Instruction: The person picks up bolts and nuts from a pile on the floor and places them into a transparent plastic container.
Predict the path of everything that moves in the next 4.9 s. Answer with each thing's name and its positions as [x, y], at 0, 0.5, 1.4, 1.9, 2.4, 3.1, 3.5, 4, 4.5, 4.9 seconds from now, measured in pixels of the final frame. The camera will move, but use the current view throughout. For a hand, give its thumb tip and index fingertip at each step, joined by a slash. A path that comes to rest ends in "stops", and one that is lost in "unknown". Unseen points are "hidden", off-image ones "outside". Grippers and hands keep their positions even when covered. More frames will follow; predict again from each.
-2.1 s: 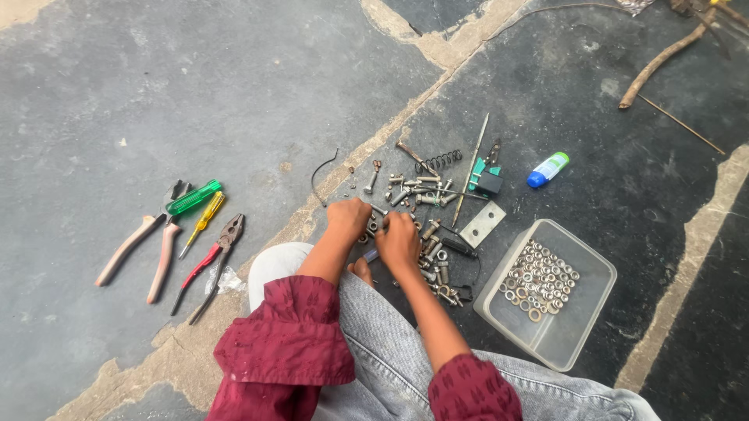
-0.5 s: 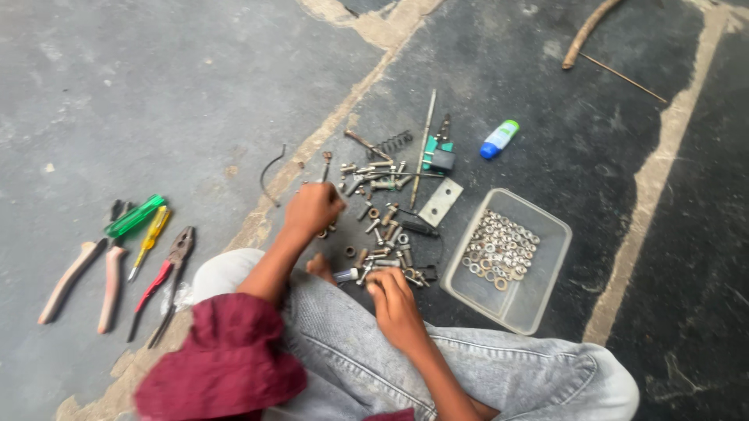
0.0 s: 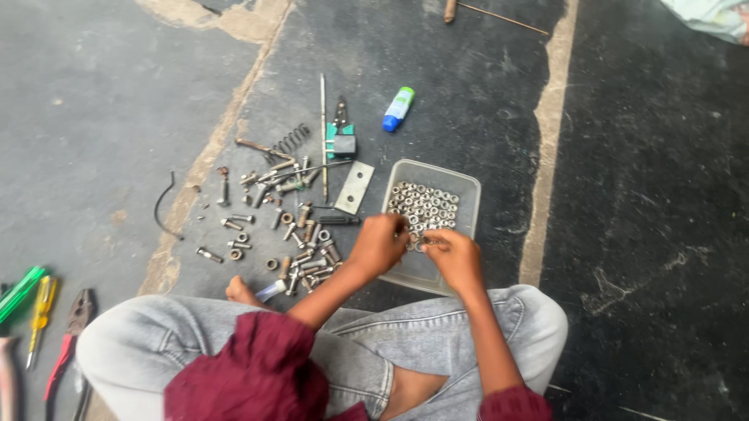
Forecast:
left hand: [409, 237]/[406, 240] [404, 210]/[403, 208] [410, 212]/[406, 207] [410, 219]/[410, 214] [408, 218]/[405, 213] [423, 216]/[415, 197] [383, 183]/[390, 172] [301, 209]/[306, 198] [265, 233]/[268, 224] [275, 229]/[275, 225]
right hand: [426, 246]/[430, 234] [418, 233]/[415, 225] [412, 231]/[413, 220] [406, 226]/[411, 221] [405, 226]/[410, 217] [420, 224]/[418, 217] [405, 235]/[402, 222] [402, 238]/[401, 229] [402, 238]/[401, 230] [401, 238]/[401, 235]

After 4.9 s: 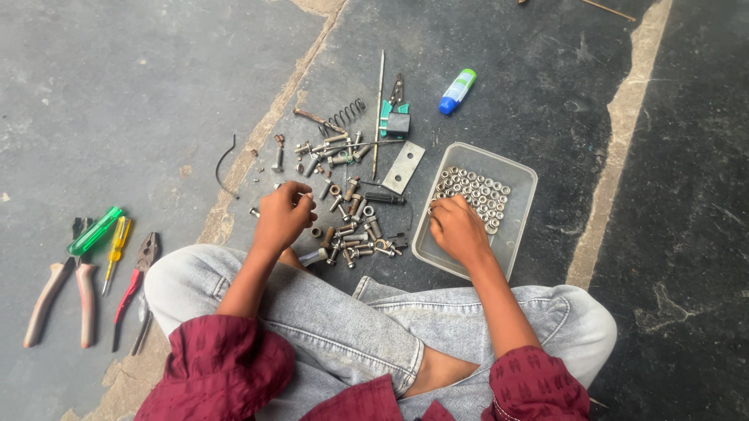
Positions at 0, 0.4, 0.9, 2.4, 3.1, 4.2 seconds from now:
left hand: [307, 195]/[309, 192] [310, 196]/[312, 195] [328, 225]/[329, 223] [339, 245]/[338, 244] [370, 288]/[377, 274] [371, 267]/[369, 258]
right hand: [432, 221]/[434, 218] [432, 221]/[431, 215] [433, 225]/[432, 219] [438, 220]/[438, 218] [401, 282]/[386, 276] [395, 282]/[383, 282]

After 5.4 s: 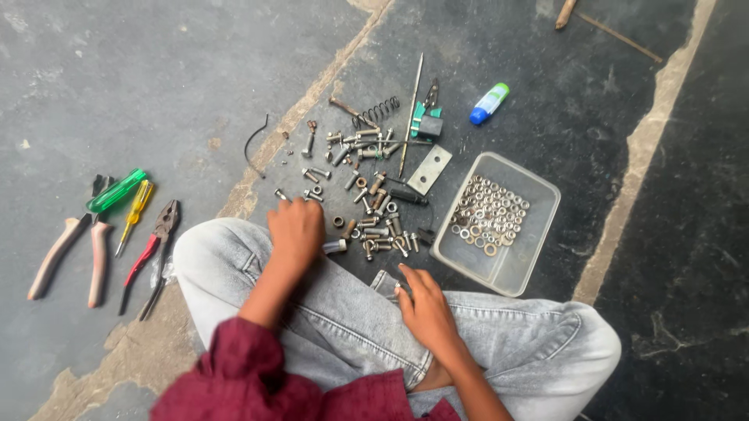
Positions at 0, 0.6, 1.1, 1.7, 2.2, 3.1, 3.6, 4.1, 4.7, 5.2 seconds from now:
silver hex nut: [397, 288] [393, 279] [399, 276] [498, 243] hidden hidden hidden hidden hidden hidden
left hand: [314, 216]/[313, 216] [338, 217]/[330, 216] [339, 216]/[331, 214] [372, 216]/[364, 215] [494, 215]/[491, 213] [489, 205]/[482, 198] [476, 209]/[474, 198] [479, 202]/[476, 197] [447, 246]/[443, 231] [439, 389]/[433, 377]
right hand: [400, 287]/[402, 264] [397, 276]/[403, 268] [400, 282]/[402, 267] [500, 251]/[502, 237] [483, 229]/[485, 219] [484, 227]/[487, 219] [484, 229]/[488, 225] [490, 231]/[493, 225] [547, 265]/[553, 261] [496, 361]/[520, 344]

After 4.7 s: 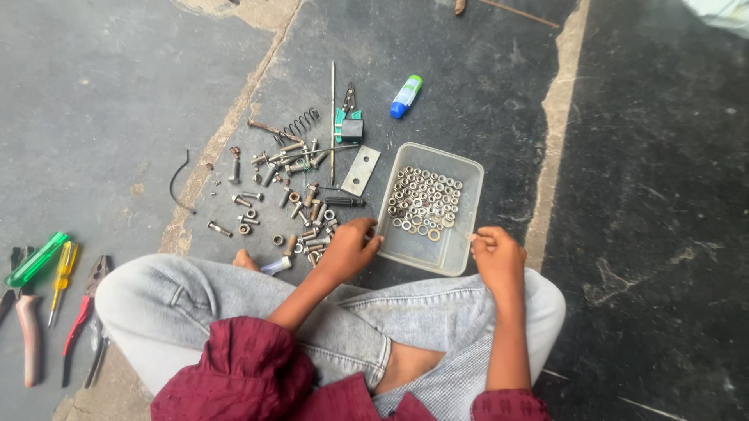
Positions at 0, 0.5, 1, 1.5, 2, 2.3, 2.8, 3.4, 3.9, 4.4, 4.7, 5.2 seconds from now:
left hand: [378, 239]/[374, 226] [379, 367]/[376, 359] outside [309, 334]/[306, 334] [282, 235]/[281, 236] [280, 232]/[278, 226] [348, 200]/[347, 190] [411, 210]/[414, 210] [414, 219]/[419, 207] [414, 215]/[417, 207] stops
right hand: [472, 239]/[478, 234] [434, 332]/[453, 312] [379, 370]/[390, 346] [326, 310]/[319, 295] [315, 249]/[321, 233] [319, 222]/[316, 211] [396, 197]/[392, 175] [438, 212]/[441, 190] [437, 212]/[439, 198] [430, 218]/[430, 203] stops

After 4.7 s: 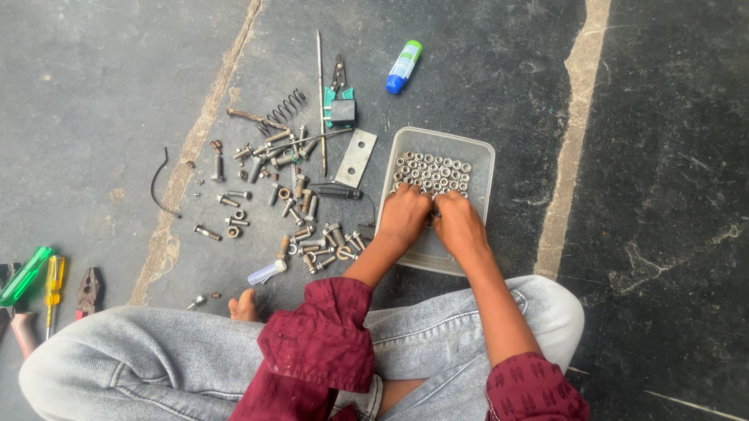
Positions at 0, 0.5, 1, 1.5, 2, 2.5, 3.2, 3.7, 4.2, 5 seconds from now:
left hand: [424, 213]/[426, 202] [425, 210]/[423, 203] [422, 206]/[426, 198] [320, 217]/[313, 204] [328, 237]/[321, 226] [330, 237]/[325, 227] [344, 240]/[340, 232] [342, 239]/[336, 230] [313, 216]/[306, 212] [281, 241]/[281, 234]
right hand: [436, 219]/[439, 207] [440, 214]/[437, 199] [446, 223]/[449, 199] [477, 214]/[481, 199] [430, 223]/[430, 206] [429, 220]/[429, 205] [429, 222]/[431, 207] [419, 224]/[422, 202] [413, 222]/[416, 205] [347, 259]/[346, 251]

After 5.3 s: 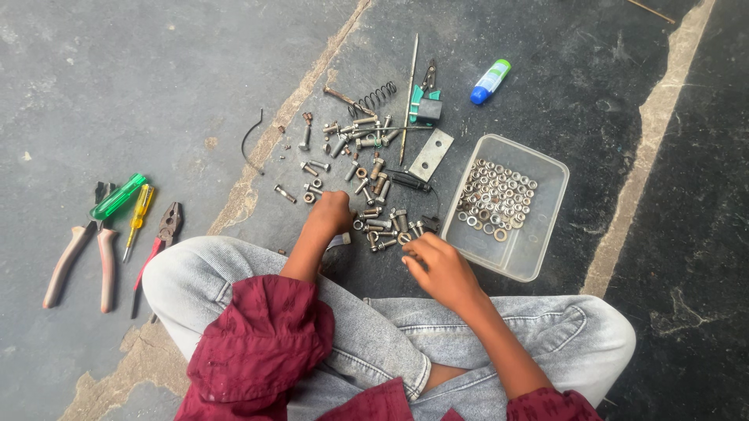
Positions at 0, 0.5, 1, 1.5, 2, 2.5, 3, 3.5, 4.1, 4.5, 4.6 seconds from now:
left hand: [349, 216]/[341, 208] [352, 222]/[342, 211] [335, 217]/[337, 209] [350, 192]/[354, 179] [350, 193]/[352, 185] [359, 205]/[361, 194] [329, 162]/[327, 144] [334, 143]/[326, 133] [467, 221]/[467, 232] [473, 214]/[472, 213] [472, 214]/[472, 212]
right hand: [406, 261]/[406, 252] [401, 271]/[402, 261] [397, 278]/[399, 266] [395, 284]/[396, 274] [394, 284]/[396, 273] [391, 277]/[393, 268] [394, 259]/[392, 250] [400, 257]/[400, 251] [471, 238]/[473, 221] [511, 223]/[509, 211] [509, 223]/[507, 210]

